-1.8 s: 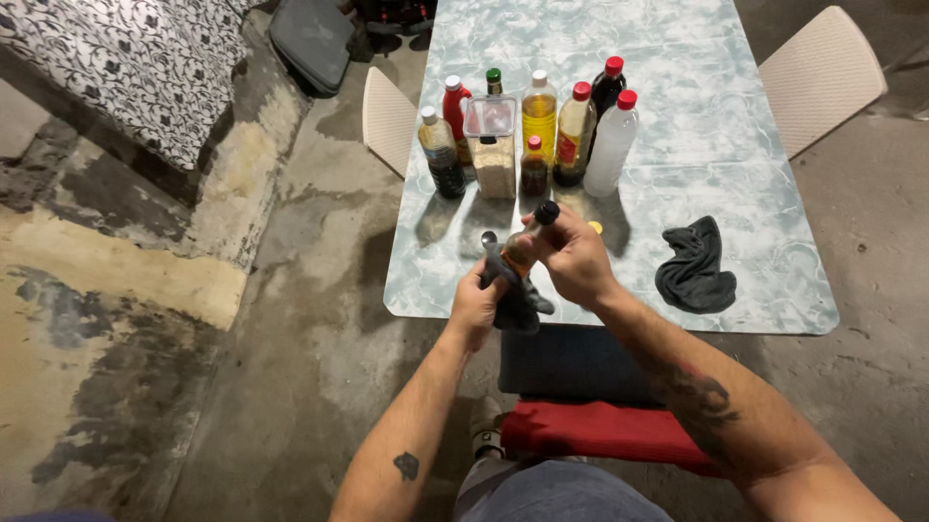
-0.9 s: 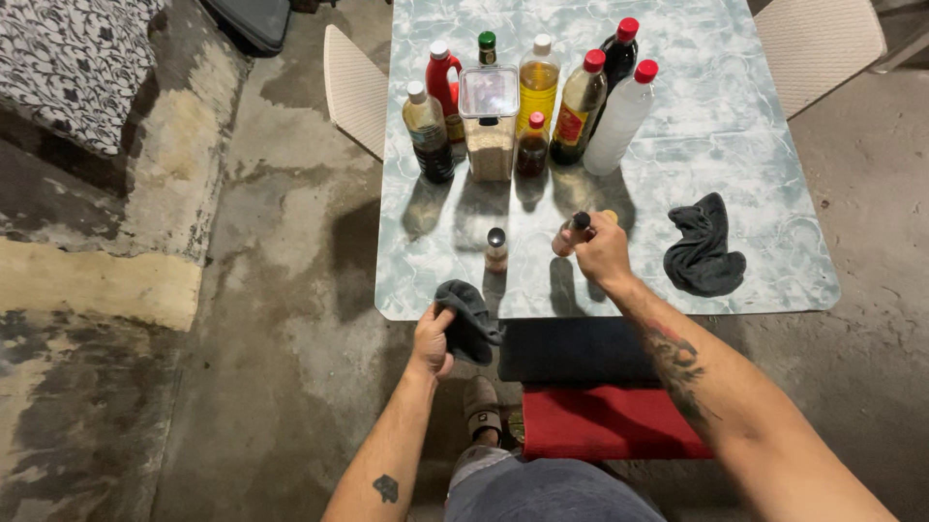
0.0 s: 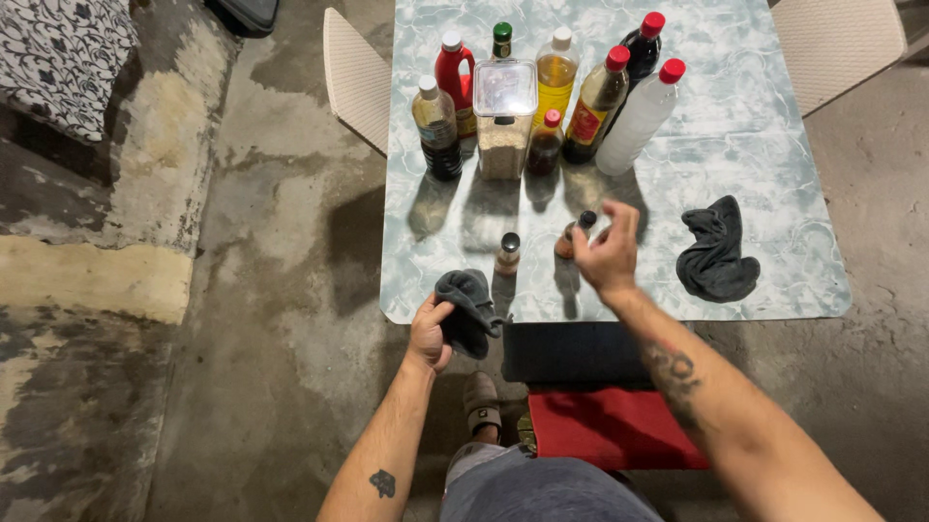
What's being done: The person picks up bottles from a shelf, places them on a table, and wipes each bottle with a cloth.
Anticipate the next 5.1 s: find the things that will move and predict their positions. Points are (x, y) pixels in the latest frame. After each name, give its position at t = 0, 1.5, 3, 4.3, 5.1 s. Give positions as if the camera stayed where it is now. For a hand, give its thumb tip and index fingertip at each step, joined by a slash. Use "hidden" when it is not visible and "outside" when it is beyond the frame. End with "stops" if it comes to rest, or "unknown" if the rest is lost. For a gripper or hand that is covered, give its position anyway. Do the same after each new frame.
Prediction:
dark gray wiping cloth: (467, 310) (509, 319) (401, 385) (443, 324) (494, 334)
small black-capped bottle with pale reddish label: (508, 255) (501, 303) (367, 328) (414, 288) (449, 296)
left hand: (452, 300)/(461, 283) (498, 286)/(507, 288) (395, 358)/(383, 331) (448, 312)/(429, 285) (492, 324)/(482, 302)
right hand: (575, 233)/(601, 203) (532, 322)/(524, 299) (416, 345)/(388, 323) (465, 310)/(446, 297) (507, 304)/(476, 306)

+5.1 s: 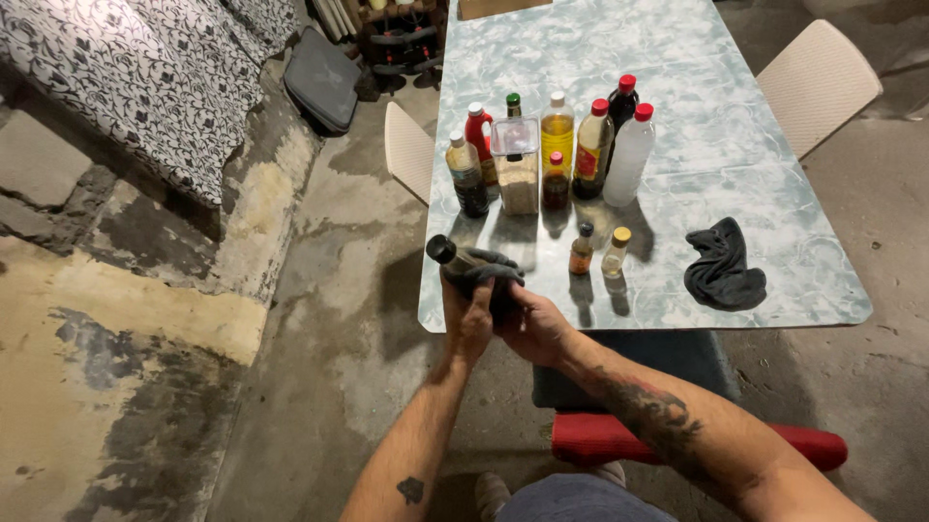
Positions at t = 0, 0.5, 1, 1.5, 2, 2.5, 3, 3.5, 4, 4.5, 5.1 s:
dark gray wiping cloth: (492, 283) (485, 280) (485, 284) (483, 291) (462, 292) (452, 301) (433, 307) (458, 329) (480, 328) (465, 334) (476, 330)
small black-capped bottle with pale reddish label: (462, 265) (456, 262) (450, 266) (445, 260) (426, 265) (418, 269) (426, 276) (456, 293) (507, 264) (545, 247) (547, 248)
left hand: (489, 272)/(483, 259) (483, 271)/(462, 250) (485, 279)/(465, 258) (483, 286)/(456, 262) (472, 292)/(450, 269) (455, 298)/(432, 274) (443, 320)/(436, 287) (460, 324)/(464, 305) (472, 315)/(477, 311) (454, 325)/(456, 314) (464, 325)/(466, 315)
right hand: (512, 283)/(488, 286) (499, 286)/(477, 290) (507, 281)/(479, 284) (500, 289)/(485, 298) (491, 286)/(466, 291) (479, 304)/(463, 305) (454, 291)/(466, 259) (449, 294)/(454, 290) (509, 267)/(519, 264) (548, 249)/(550, 228) (547, 251)/(549, 226)

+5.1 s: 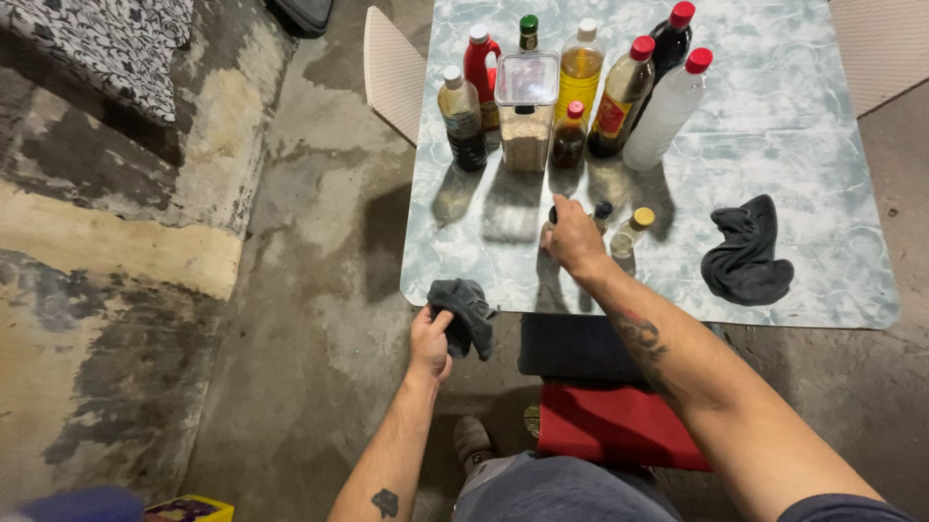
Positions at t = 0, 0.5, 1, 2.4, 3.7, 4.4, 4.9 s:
dark gray wiping cloth: (463, 315) (479, 304) (481, 299) (437, 322) outside outside hidden
small black-capped bottle with orange label: (599, 218) (590, 230) (599, 228) (594, 239) hidden hidden hidden
left hand: (450, 309)/(452, 297) (465, 298)/(469, 284) (467, 292)/(471, 279) (410, 324)/(420, 302) outside outside unknown
right hand: (550, 228)/(556, 198) (590, 231)/(598, 185) (599, 221)/(602, 182) (462, 300)/(437, 267) outside outside unknown

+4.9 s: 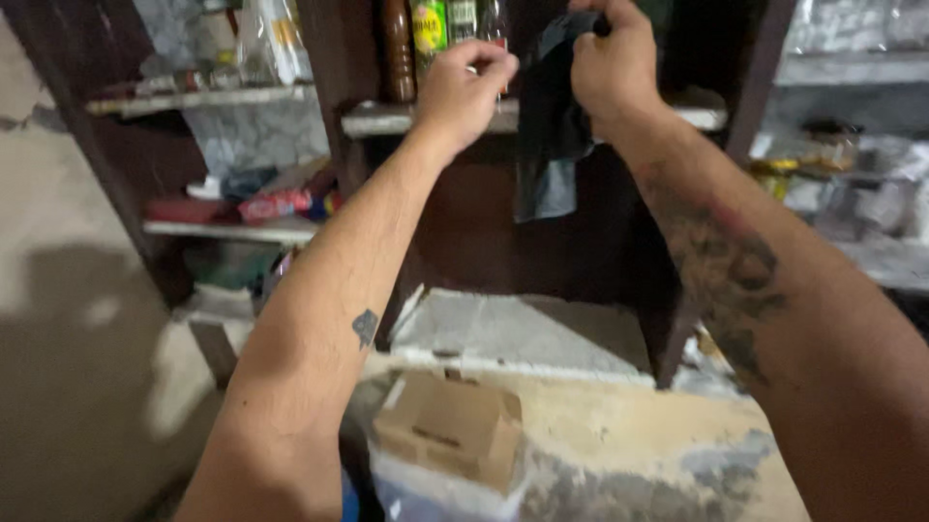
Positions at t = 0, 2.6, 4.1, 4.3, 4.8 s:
dark gray wiping cloth: (552, 116) outside hidden hidden hidden
clear black-capped bottle with pale liquid: (462, 22) outside hidden hidden hidden
gold-capped glass bottle with red label: (495, 32) outside hidden hidden hidden
left hand: (512, 68)/(505, 65) outside unknown
right hand: (588, 40)/(575, 11) outside unknown

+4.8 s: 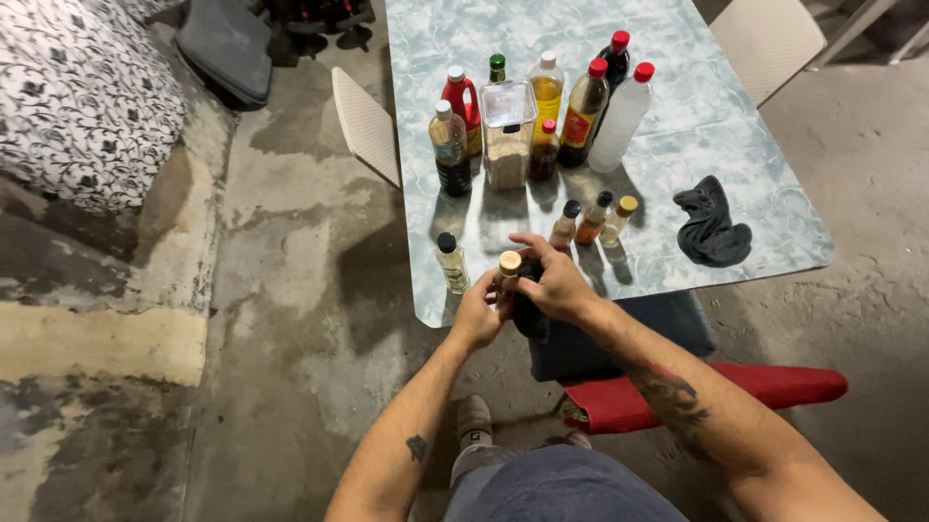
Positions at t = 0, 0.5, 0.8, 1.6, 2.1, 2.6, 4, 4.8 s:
dark gray wiping cloth: (531, 302) (556, 290) (559, 306) (534, 298) (517, 286) (526, 278) (533, 295) (528, 296)
gold-capped glass bottle with red label: (507, 284) (530, 314) (537, 323) (514, 323) (496, 307) (498, 297) (521, 277) (527, 272)
left hand: (516, 300)/(506, 268) (543, 318)/(539, 292) (553, 320)/(546, 298) (525, 325)/(524, 303) (512, 310)/(507, 283) (510, 301)/(502, 266) (527, 302)/(527, 270) (525, 309)/(530, 289)
right hand: (512, 283)/(512, 239) (543, 262)/(543, 235) (553, 298)/(557, 256) (534, 256)/(569, 259) (519, 274)/(527, 238) (522, 261)/(529, 228) (535, 260)/(525, 250) (531, 265)/(527, 250)

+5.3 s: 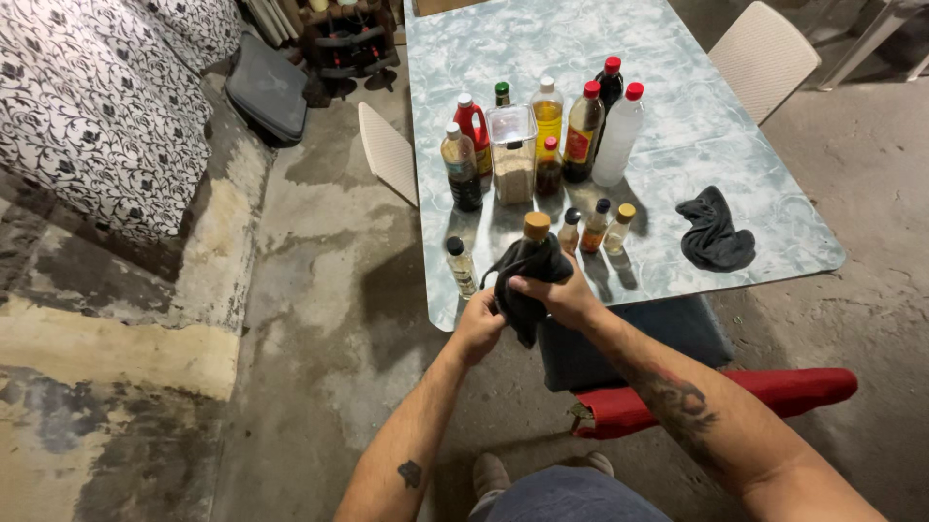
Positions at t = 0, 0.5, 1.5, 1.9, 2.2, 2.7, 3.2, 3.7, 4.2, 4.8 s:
dark gray wiping cloth: (528, 284) (535, 284) (542, 283) (549, 291) (557, 315) (567, 326) (557, 310) (562, 291) (579, 290) (578, 285)
gold-capped glass bottle with red label: (525, 261) (520, 262) (516, 253) (532, 258) (539, 259) (547, 285) (541, 273) (537, 254) (535, 241) (542, 237)
left hand: (523, 309)/(528, 300) (526, 258)/(512, 239) (533, 245)/(526, 240) (545, 256)/(536, 242) (545, 255)/(541, 235) (563, 282)/(551, 264) (553, 271)/(543, 249) (545, 262)/(538, 238) (554, 246)/(530, 233) (564, 247)/(528, 234)
right hand: (514, 281)/(517, 265) (511, 288)/(519, 256) (525, 303)/(535, 261) (532, 301)/(535, 261) (549, 312)/(544, 284) (561, 327)/(556, 307) (551, 310)/(543, 290) (554, 290)/(556, 284) (577, 284)/(579, 281) (576, 284)/(579, 281)

